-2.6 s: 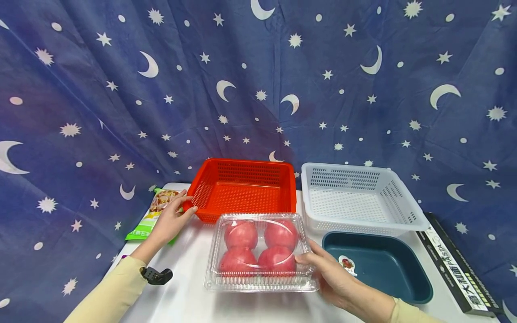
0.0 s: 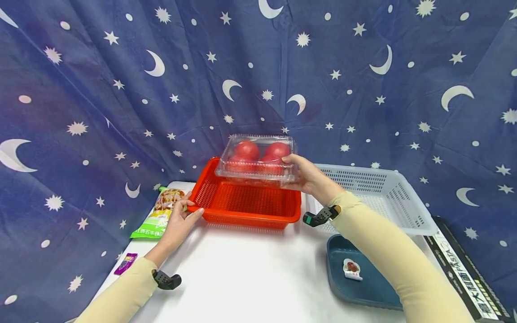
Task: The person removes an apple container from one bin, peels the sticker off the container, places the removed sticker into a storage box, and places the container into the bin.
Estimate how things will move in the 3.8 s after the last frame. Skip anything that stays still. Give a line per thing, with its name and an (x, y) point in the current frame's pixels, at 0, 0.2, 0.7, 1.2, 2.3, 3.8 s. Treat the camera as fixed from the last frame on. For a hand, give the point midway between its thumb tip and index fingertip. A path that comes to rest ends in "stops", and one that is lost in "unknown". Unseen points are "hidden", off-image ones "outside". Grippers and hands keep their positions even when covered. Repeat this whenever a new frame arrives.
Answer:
clear plastic container of red apples: (258, 159) (254, 162) (247, 172) (246, 181) (244, 188) (247, 193)
right hand: (283, 161) (278, 163) (269, 171) (264, 178) (262, 185) (269, 193)

